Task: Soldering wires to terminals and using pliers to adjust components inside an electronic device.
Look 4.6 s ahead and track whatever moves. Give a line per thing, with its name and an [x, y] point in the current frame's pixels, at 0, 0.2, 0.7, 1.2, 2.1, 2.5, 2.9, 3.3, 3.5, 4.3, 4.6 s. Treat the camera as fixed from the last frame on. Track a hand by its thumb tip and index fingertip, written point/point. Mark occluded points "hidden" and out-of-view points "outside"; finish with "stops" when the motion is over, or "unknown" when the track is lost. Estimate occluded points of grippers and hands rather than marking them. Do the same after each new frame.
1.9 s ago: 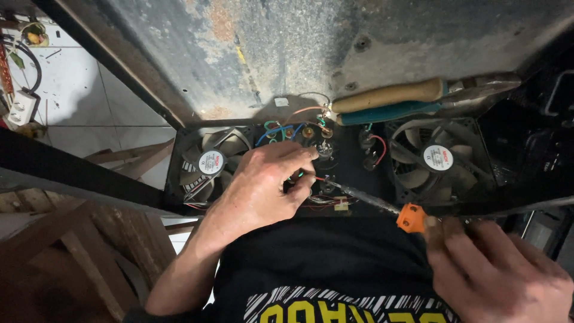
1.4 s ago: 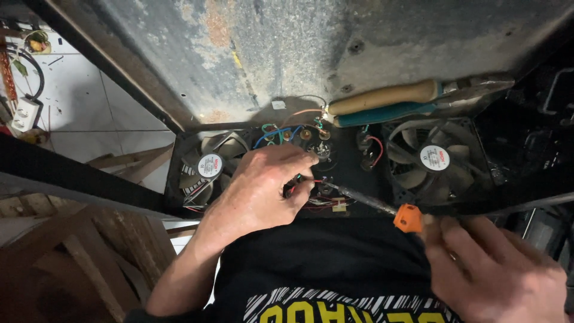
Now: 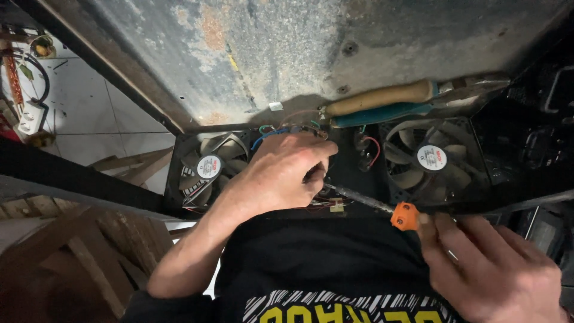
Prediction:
orange-handled soldering iron: [405, 216] [404, 218] [406, 221] [407, 218] [409, 216] [407, 214] [424, 221] [512, 208] [558, 196] [404, 126] [392, 129]
yellow and teal pliers: [413, 100] [413, 100] [416, 97] [405, 99] [288, 95] [277, 94] [279, 110] [316, 107] [349, 140] [303, 223] [307, 203]
left hand: [312, 174]/[317, 179] [310, 173]/[320, 175] [352, 122]/[381, 96] [366, 118]/[406, 104] [291, 97]/[287, 53] [265, 66]/[279, 66] [190, 70]/[238, 76] [273, 91]/[301, 82] [221, 83]/[280, 85] [243, 194]/[254, 187] [270, 187]/[288, 159]
right hand: [426, 218]/[430, 232] [429, 229]/[424, 224] [429, 223]/[430, 234] [434, 225]/[426, 217] [433, 216]/[428, 222] [434, 220]/[425, 213] [456, 239]/[446, 227] [507, 225]/[514, 203] [536, 226]/[541, 194] [359, 154]/[352, 143] [338, 165]/[335, 155]

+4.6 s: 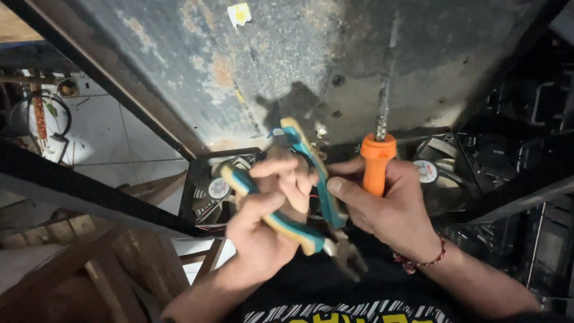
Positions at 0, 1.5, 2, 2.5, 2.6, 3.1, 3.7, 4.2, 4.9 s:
orange-handled soldering iron: [378, 149] [399, 225] [399, 224] [394, 223] [394, 223] stops
yellow and teal pliers: [300, 208] [261, 149] [261, 149] [260, 148] [262, 147] [261, 147] [259, 144] [260, 147] [262, 149]
left hand: [273, 200]/[287, 175] [263, 169]/[250, 67] [268, 167]/[257, 75] [269, 158]/[257, 78] [269, 163]/[259, 74] [268, 163]/[258, 75] [264, 169]/[257, 73] [269, 167]/[260, 76] [269, 169]/[266, 78]
right hand: [334, 182]/[331, 173] [416, 239]/[410, 210] [416, 249]/[409, 207] [425, 230]/[404, 210] [424, 234]/[404, 209] [429, 244]/[404, 207] [432, 242]/[406, 206] [430, 239]/[407, 205] [442, 227]/[411, 201]

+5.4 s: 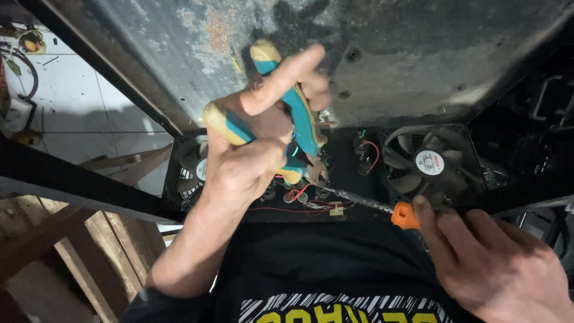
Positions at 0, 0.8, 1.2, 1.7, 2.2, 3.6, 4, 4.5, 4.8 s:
orange-handled soldering iron: [404, 215] [443, 206] [427, 206] [414, 206] [405, 199] [401, 188] [400, 188] [406, 185] [412, 177]
yellow and teal pliers: [280, 134] [193, 125] [127, 113] [146, 108] [152, 93] [218, 80] stops
left hand: [284, 159]/[314, 63] [188, 150]/[172, 103] [162, 139]/[102, 26] [156, 133]/[161, 88] [165, 119]/[177, 116] [272, 187]/[275, 155] [250, 180]/[267, 150] [248, 144]/[254, 101] [279, 106]/[282, 91]
right hand: [452, 223]/[423, 196] [453, 233]/[460, 195] [439, 232]/[450, 219] [419, 228]/[433, 228] [406, 217]/[426, 216] [405, 205]/[416, 177] [406, 209]/[416, 193] [414, 203]/[425, 172] [419, 191]/[429, 166]

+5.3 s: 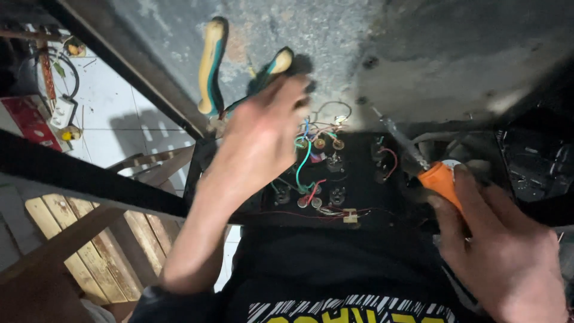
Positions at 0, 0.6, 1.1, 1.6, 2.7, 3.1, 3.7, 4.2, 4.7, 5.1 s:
orange-handled soldering iron: [436, 177] [433, 178] [450, 170] [439, 171] [438, 169] [459, 169] [454, 163] [450, 163] [434, 198] [414, 203]
left hand: [295, 109]/[309, 83] [273, 166]/[269, 120] [342, 209]/[351, 194] [293, 163]/[291, 150] [310, 157]/[323, 159] [321, 128]/[350, 118] [337, 129]/[354, 109] [324, 177]/[330, 152] [281, 147]/[277, 134] [281, 146]/[283, 126]
right hand: [443, 196]/[459, 171] [436, 195]/[453, 169] [450, 188]/[471, 166] [441, 191]/[459, 169] [437, 194]/[461, 168] [456, 188]/[482, 172] [451, 188]/[479, 169] [448, 184]/[471, 165] [447, 218]/[454, 188] [430, 218]/[431, 189]

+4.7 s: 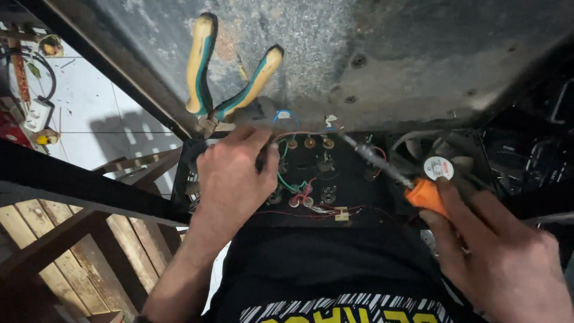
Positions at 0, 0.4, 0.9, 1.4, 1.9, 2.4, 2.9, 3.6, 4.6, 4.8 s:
orange-handled soldering iron: [422, 194] [403, 200] [403, 200] [405, 193] stops
yellow and teal pliers: [224, 80] [224, 80] [224, 80] [224, 80] [224, 80] [224, 80] [224, 80] [235, 78] [185, 74] [211, 92]
left hand: [272, 147]/[268, 134] [272, 146]/[274, 126] [277, 140]/[279, 124] [278, 137]/[283, 117] [279, 136]/[283, 114] [276, 137]/[280, 115] [275, 140]/[278, 116] [226, 76]/[193, 61] [39, 94]/[98, 129] [130, 136]/[150, 135]
right hand: [435, 214]/[441, 184] [419, 214]/[419, 185] [422, 217]/[418, 189] [425, 205]/[418, 189] [429, 203]/[423, 188] [428, 196]/[423, 186] [430, 197]/[427, 186] [443, 198]/[425, 189] [428, 201]/[424, 181] [434, 199]/[427, 182]

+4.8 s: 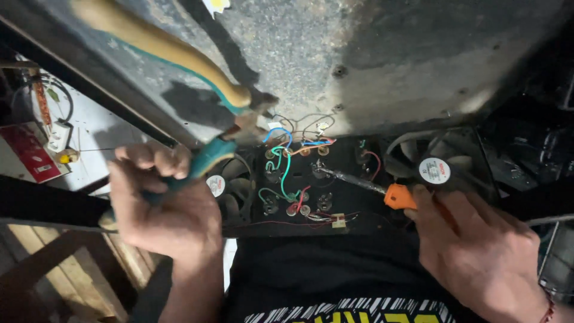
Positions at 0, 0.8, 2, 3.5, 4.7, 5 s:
orange-handled soldering iron: [399, 196] [399, 200] [399, 199] [404, 201] [389, 192] [385, 187]
yellow and teal pliers: [193, 117] [254, 118] [266, 206] [189, 180] [171, 180] [154, 199]
left hand: [116, 167]/[135, 165] [270, 141]/[285, 105] [279, 224]/[286, 188] [207, 192]/[184, 177] [122, 205]/[154, 137] [164, 231]/[136, 152]
right hand: [426, 205]/[417, 188] [415, 206]/[416, 189] [425, 204]/[417, 191] [438, 205]/[418, 193] [428, 212]/[407, 185] [433, 203]/[405, 182]

